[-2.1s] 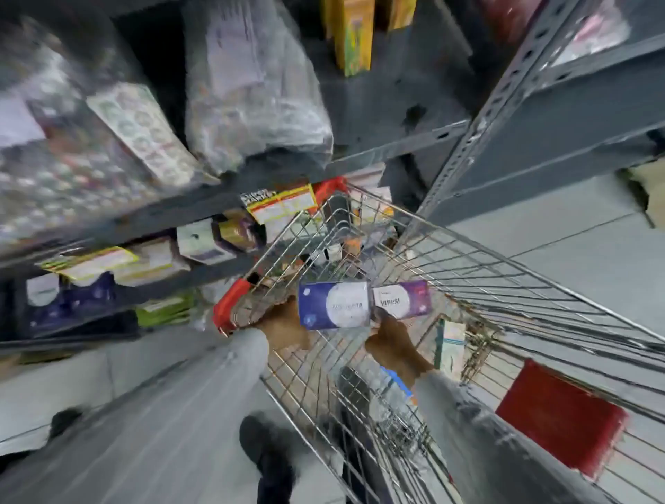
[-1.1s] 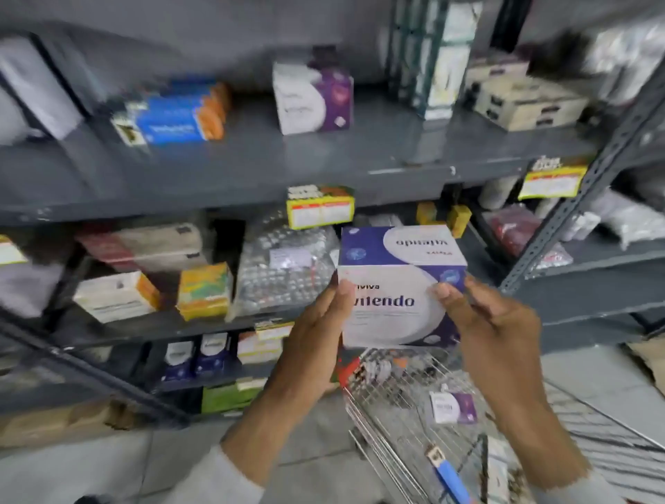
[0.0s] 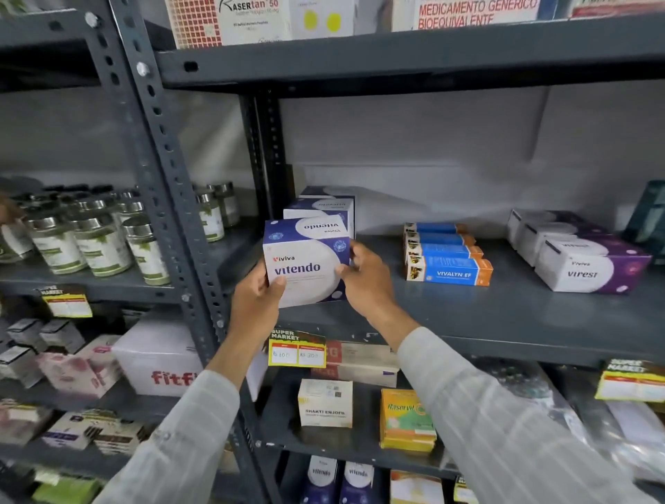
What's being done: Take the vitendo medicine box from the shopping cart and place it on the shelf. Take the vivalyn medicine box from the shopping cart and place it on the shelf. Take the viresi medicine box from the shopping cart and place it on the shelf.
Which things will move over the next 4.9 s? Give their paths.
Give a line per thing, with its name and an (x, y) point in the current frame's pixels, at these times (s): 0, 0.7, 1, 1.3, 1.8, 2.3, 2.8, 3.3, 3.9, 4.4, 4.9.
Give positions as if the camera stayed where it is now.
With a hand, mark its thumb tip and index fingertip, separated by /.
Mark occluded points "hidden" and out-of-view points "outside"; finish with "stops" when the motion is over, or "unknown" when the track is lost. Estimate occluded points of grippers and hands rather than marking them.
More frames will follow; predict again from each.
blue and white vitendo box: (306, 260) hidden hidden hidden hidden hidden (288, 261) stops
blue and orange vivalyn box: outside outside outside outside outside outside (557, 324) (452, 294) (470, 297) stops
left hand: (282, 281)/(287, 261) (664, 473)/(656, 443) outside outside outside outside (415, 314)/(406, 295) (417, 308)/(404, 301) (610, 412)/(607, 381) outside outside
right hand: (337, 260)/(340, 240) outside outside outside outside outside (593, 352)/(580, 303) (478, 301)/(467, 271) outside outside outside

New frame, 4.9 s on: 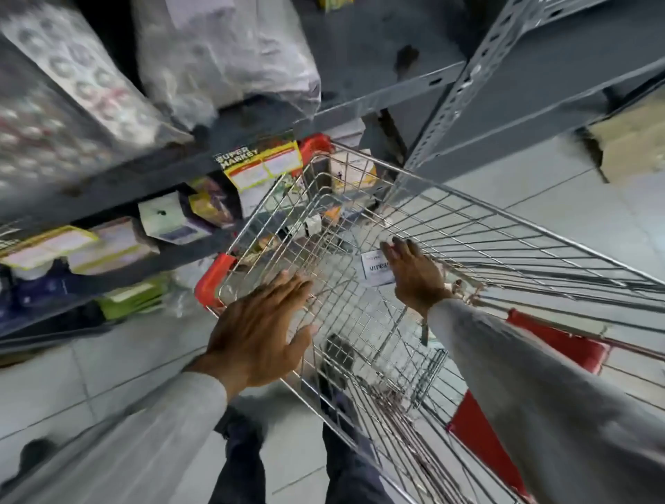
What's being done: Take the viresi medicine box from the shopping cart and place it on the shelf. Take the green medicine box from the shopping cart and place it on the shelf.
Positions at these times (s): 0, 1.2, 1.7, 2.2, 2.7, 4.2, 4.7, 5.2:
green and white medicine box: (438, 322) (438, 322) (438, 322) (438, 322) (444, 297) outside hidden hidden

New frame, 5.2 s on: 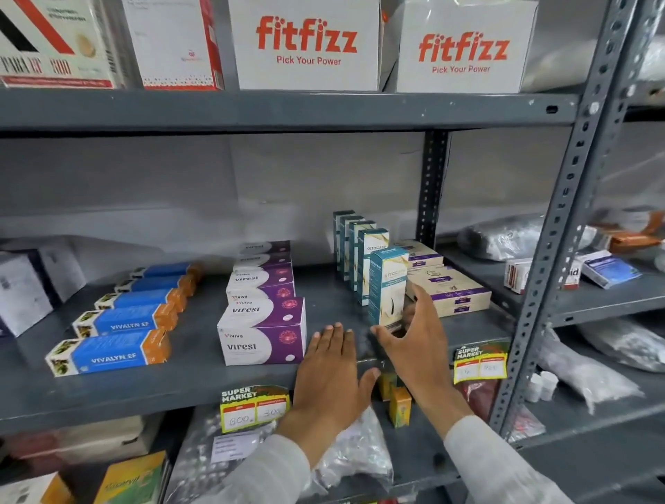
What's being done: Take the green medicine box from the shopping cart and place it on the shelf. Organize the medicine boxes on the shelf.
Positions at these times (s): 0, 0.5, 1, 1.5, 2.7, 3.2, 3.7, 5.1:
blue and orange vivalyn box: (109, 351) (109, 351) (109, 351) (109, 351) (96, 354) (106, 353) (104, 353) (93, 354)
purple and white viresi box: (263, 330) (263, 330) (263, 330) (263, 330) (263, 330) (263, 330) (263, 330) (248, 328)
green and white medicine box: (388, 286) (399, 277) stops
left hand: (376, 361)/(348, 322) (184, 359)/(188, 322) outside outside outside (3, 396)/(29, 365) (2, 398)/(32, 364) (5, 388)/(16, 366)
right hand: (373, 327)/(411, 286) (257, 351)/(253, 333) outside outside (111, 344)/(90, 328) (127, 361)/(123, 338) (130, 357)/(125, 337) (195, 354)/(267, 310)

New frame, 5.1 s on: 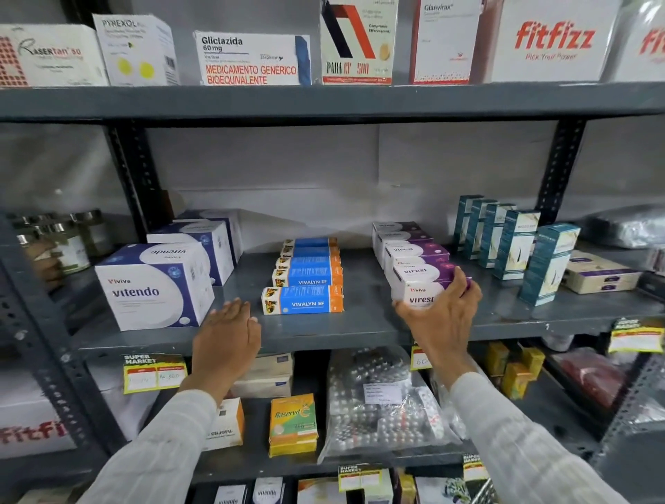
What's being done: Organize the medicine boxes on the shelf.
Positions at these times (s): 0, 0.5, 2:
green and white medicine box: (549, 264) (549, 264) (527, 263)
left hand: (253, 317)/(245, 305) (254, 316)/(247, 302) (409, 320)/(387, 305)
right hand: (393, 303)/(454, 271) (394, 306)/(456, 277) (527, 290)/(555, 276)

